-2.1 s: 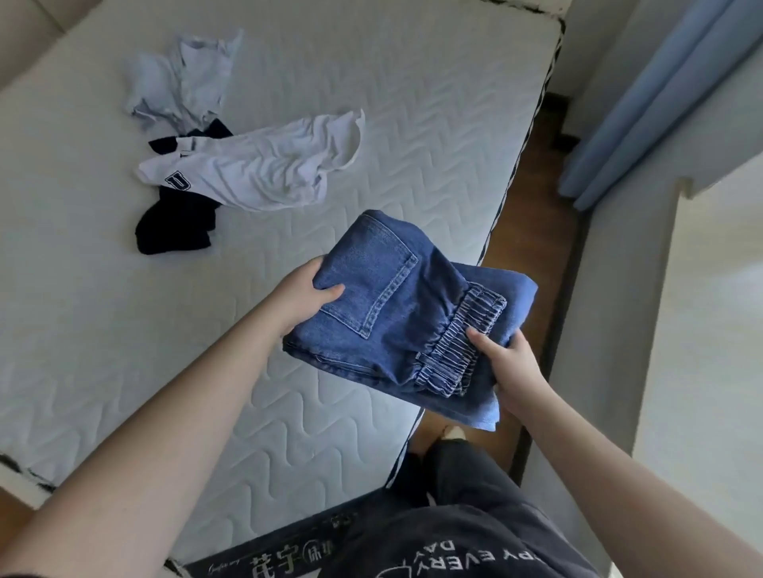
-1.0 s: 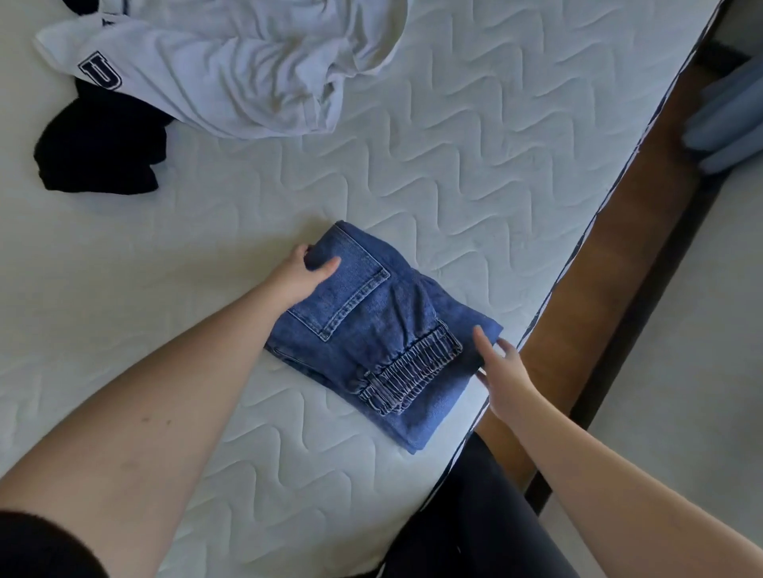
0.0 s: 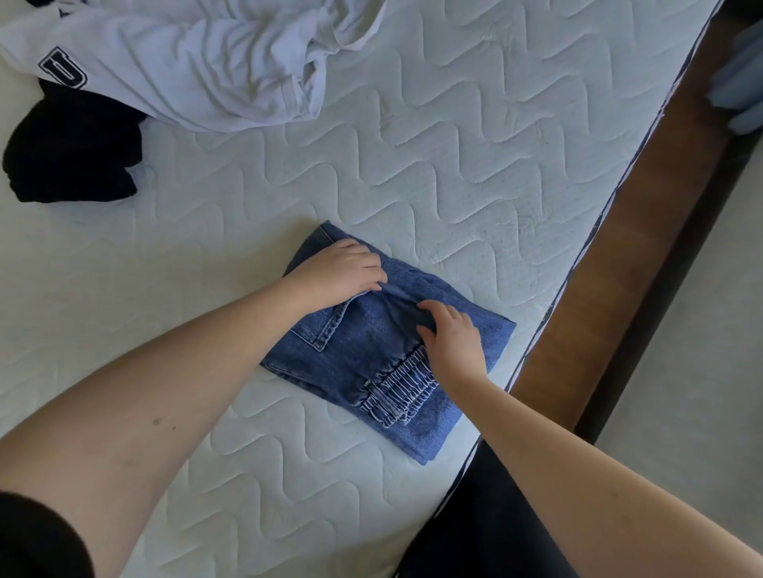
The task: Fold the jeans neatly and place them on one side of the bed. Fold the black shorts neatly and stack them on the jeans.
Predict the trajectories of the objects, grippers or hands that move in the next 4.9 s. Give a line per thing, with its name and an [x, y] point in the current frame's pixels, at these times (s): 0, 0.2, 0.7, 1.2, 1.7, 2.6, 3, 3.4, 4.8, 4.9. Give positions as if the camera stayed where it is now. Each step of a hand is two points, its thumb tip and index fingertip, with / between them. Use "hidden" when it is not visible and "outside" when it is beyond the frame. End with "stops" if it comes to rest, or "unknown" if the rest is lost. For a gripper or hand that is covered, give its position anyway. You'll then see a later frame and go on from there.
folded blue jeans: [381, 340] [386, 337] [377, 338] [374, 332] [367, 326] stops
left hand: [376, 286]/[379, 279] [387, 273]/[382, 267] [371, 309]/[375, 274] [354, 373]/[341, 338] [342, 397]/[333, 361] outside outside outside outside outside
right hand: [421, 324]/[423, 302] [431, 316]/[428, 304] [378, 351]/[400, 308] [377, 397]/[420, 328] [410, 392]/[423, 343] outside outside outside outside outside

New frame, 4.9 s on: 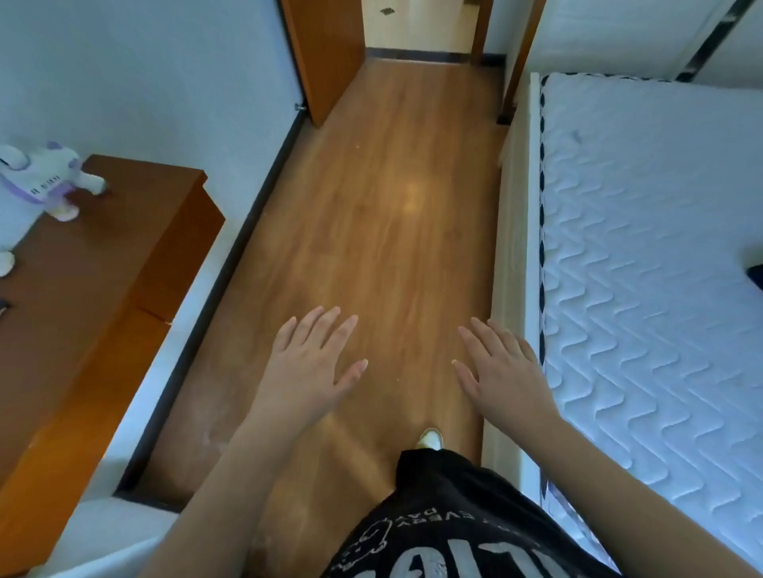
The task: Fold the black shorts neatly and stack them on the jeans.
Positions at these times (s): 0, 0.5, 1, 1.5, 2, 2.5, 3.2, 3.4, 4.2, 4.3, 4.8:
black shorts: [756, 275] [756, 275] [756, 275] [756, 275] [756, 275] [756, 275] [756, 275] [756, 275] outside outside [757, 233]
left hand: [365, 358]/[351, 316] [395, 207]/[391, 179] [451, 118]/[460, 105] [587, 111]/[603, 101] [680, 94]/[700, 94] [741, 99]/outside outside outside [709, 227]/[731, 230] [719, 226]/[739, 226] [718, 232]/[756, 234]
right hand: [459, 359]/[468, 335] [478, 221]/[489, 202] [509, 155]/[528, 141] [621, 145]/[647, 142] [711, 131]/[744, 131] outside outside outside outside outside outside

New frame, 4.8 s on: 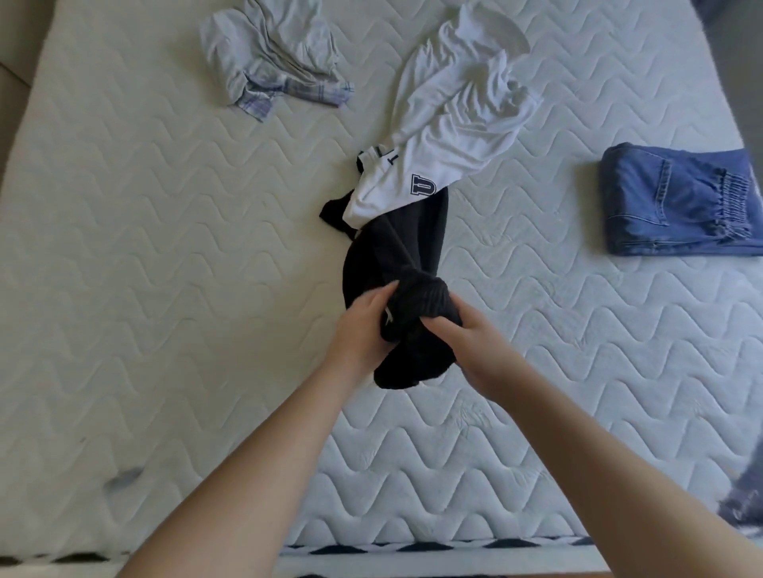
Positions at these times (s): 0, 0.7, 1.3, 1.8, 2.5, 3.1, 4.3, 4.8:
black shorts: [399, 284] [449, 532] outside outside outside outside outside outside
left hand: [397, 330]/[395, 281] [297, 549]/[326, 508] outside outside outside outside unknown
right hand: [421, 316]/[410, 295] outside/[578, 541] outside outside outside outside unknown

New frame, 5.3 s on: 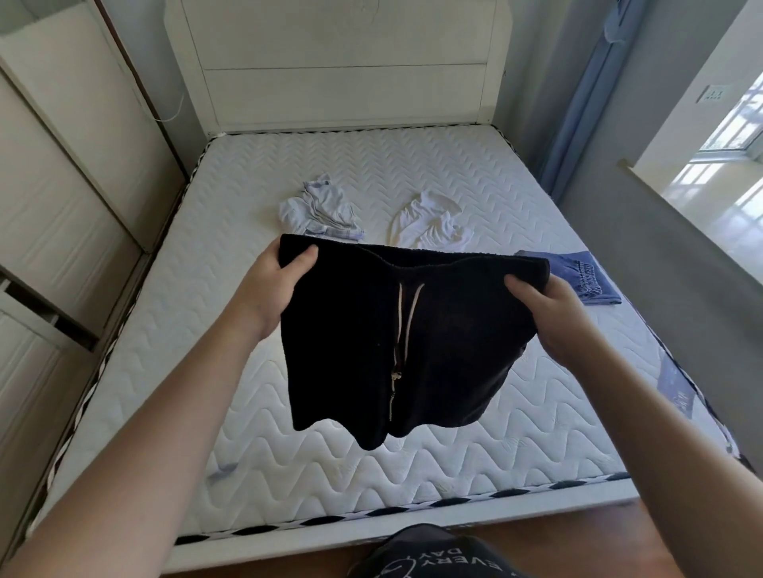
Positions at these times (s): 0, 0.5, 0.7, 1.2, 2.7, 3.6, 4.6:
black shorts: [403, 337] [411, 362] [415, 373] [401, 344] [419, 370] [439, 351] [457, 350]
left hand: [315, 246]/[318, 246] [381, 294]/[391, 297] [402, 303]/[410, 306] [397, 323]/[388, 297] [423, 331]/[422, 310] [445, 306]/[461, 261] [405, 319]/[391, 304]
right hand: [505, 274]/[495, 273] [435, 308]/[418, 313] [430, 319]/[411, 300] [476, 306]/[412, 306] [479, 346]/[468, 349] [475, 358]/[465, 375] [555, 334]/[543, 328]

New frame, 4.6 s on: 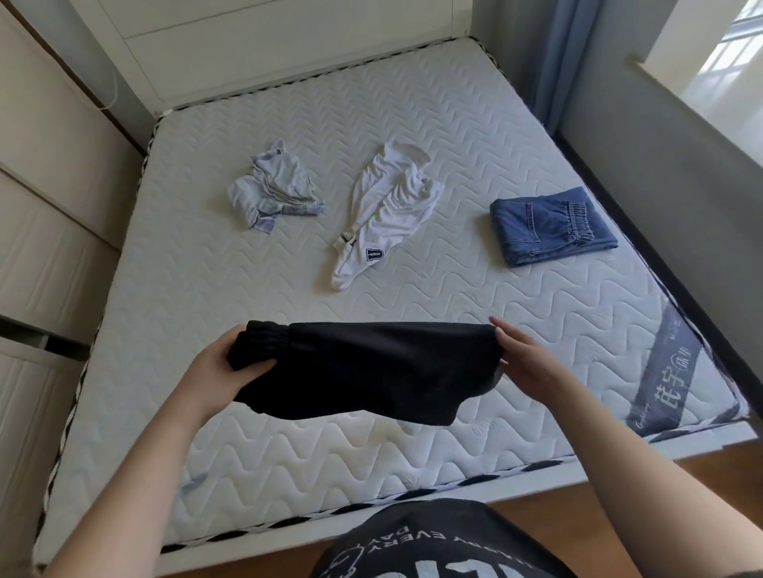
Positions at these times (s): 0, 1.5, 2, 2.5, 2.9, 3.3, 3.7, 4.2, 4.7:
black shorts: [370, 369] [320, 451] [277, 432] [280, 427] [289, 418] [293, 414] [292, 411] [302, 412] [308, 398]
left hand: [275, 362]/[270, 338] [239, 494]/[230, 484] [186, 469]/[179, 461] [226, 455]/[230, 444] [283, 422]/[290, 411] [309, 404]/[315, 394] [307, 381]/[314, 385] [318, 363]/[315, 351] [311, 344]/[309, 353]
right hand: [493, 331]/[483, 321] [370, 381]/[370, 376] [300, 369]/[305, 354] [334, 381]/[331, 373] [361, 384]/[370, 364] [361, 378]/[363, 375] [352, 396]/[355, 398] [356, 373]/[366, 373] [376, 342]/[378, 343]

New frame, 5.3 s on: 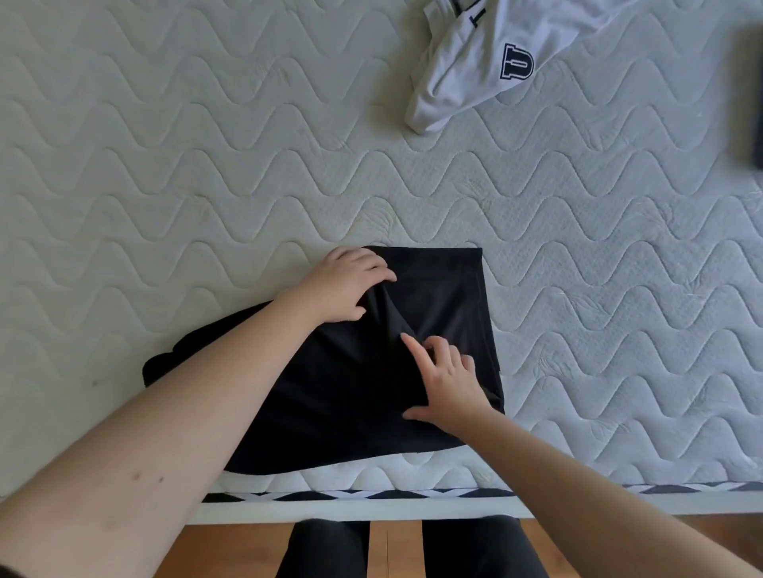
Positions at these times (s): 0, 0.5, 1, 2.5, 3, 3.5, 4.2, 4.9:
black shorts: [346, 364] [349, 362] [352, 362] [354, 376] [340, 401] [331, 401] [326, 397] [336, 404]
left hand: [360, 304]/[391, 277] [384, 287]/[381, 266] [387, 266]/[380, 270] [376, 285]/[369, 264] [375, 370]/[380, 357] [383, 387]/[382, 375] [359, 367]/[337, 329] [391, 421]/[386, 380]
right hand: [407, 410]/[409, 337] [505, 308]/[499, 307] [481, 291]/[495, 281] [476, 276]/[464, 269] [497, 340]/[476, 325] [466, 368]/[474, 347] [437, 347]/[455, 307] [476, 349]/[496, 346]

